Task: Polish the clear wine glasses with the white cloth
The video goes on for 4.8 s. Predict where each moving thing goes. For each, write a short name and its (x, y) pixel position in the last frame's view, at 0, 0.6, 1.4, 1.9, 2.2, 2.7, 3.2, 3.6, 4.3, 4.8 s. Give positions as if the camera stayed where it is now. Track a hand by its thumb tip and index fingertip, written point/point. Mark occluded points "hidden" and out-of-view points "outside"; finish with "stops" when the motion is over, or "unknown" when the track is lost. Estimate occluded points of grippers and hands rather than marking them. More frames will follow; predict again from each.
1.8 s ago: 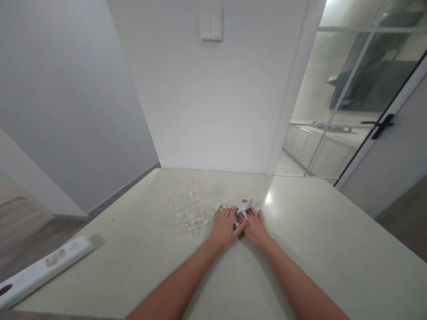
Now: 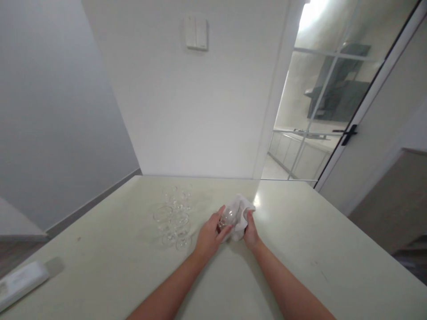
white cloth: (242, 215) (243, 220) (234, 226) (238, 232) (235, 235) (238, 230) stops
clear wine glass: (227, 218) (231, 217) (224, 222) (225, 224) (225, 229) (225, 230) (226, 222) (227, 225) (227, 221) (226, 226)
left hand: (229, 226)/(224, 208) (225, 223)/(222, 215) (213, 214)/(214, 222) (223, 226)/(223, 221) (215, 216)/(220, 225) (228, 236)/(227, 222) (217, 214)/(220, 220) (222, 224)/(224, 224) (214, 215)/(217, 224) (215, 215)/(217, 225)
right hand: (247, 210)/(234, 207) (242, 208)/(240, 205) (234, 219)/(233, 211) (234, 217)/(232, 217) (230, 228)/(231, 217) (238, 213)/(235, 216) (238, 215)/(237, 211) (238, 214)/(235, 214) (242, 212)/(239, 212) (230, 227)/(235, 215)

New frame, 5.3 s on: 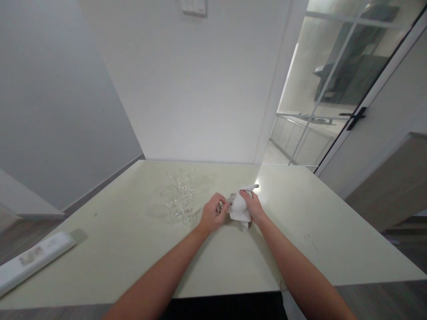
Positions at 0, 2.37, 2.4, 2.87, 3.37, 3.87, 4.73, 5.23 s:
white cloth: (240, 208) (242, 209) (242, 209) (247, 204) (248, 197) (247, 194) (262, 191) (270, 190)
clear wine glass: (229, 204) (233, 207) (233, 207) (237, 205) (244, 199) (238, 201) (254, 197) (261, 195)
left hand: (228, 203)/(226, 206) (221, 196)/(223, 205) (221, 196)/(223, 206) (224, 197)/(224, 204) (235, 206)/(231, 209) (238, 212)/(233, 212) (239, 219)/(235, 201) (238, 224)/(237, 210)
right hand: (242, 191)/(240, 192) (238, 206)/(237, 202) (238, 206)/(237, 202) (240, 201)/(242, 199) (259, 186)/(249, 188) (244, 193)/(246, 189) unknown

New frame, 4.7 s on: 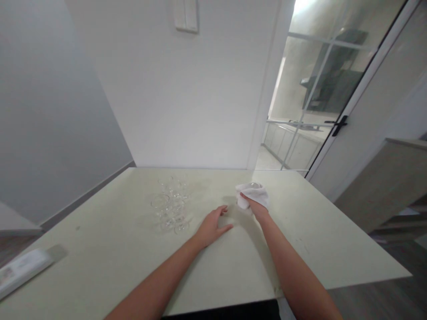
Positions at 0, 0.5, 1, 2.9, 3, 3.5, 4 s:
white cloth: (255, 197) (262, 195) (266, 194) (237, 206) (230, 216) (229, 214) hidden
clear wine glass: (247, 203) (254, 201) (253, 200) stops
clear wine glass: (180, 224) (180, 224) (180, 224) (180, 227) (173, 224) (201, 210) (217, 211)
left hand: (232, 226)/(228, 208) (232, 231)/(230, 217) (232, 231)/(231, 218) (190, 226)/(179, 219) (182, 228)/(168, 222) (206, 212)/(196, 203) (220, 223)/(222, 202)

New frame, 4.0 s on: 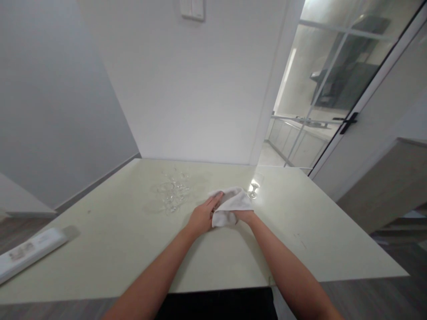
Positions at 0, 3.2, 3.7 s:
left hand: (220, 215)/(222, 195) (206, 200)/(207, 208) (207, 201)/(208, 209)

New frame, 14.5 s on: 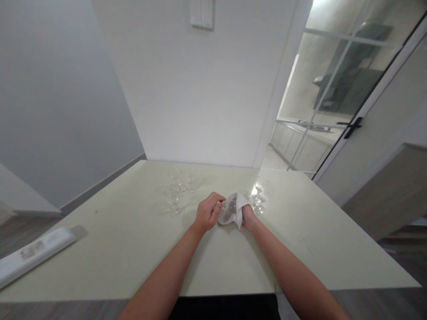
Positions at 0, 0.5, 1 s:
left hand: (221, 205)/(226, 202) (221, 200)/(224, 195) (218, 194)/(221, 202)

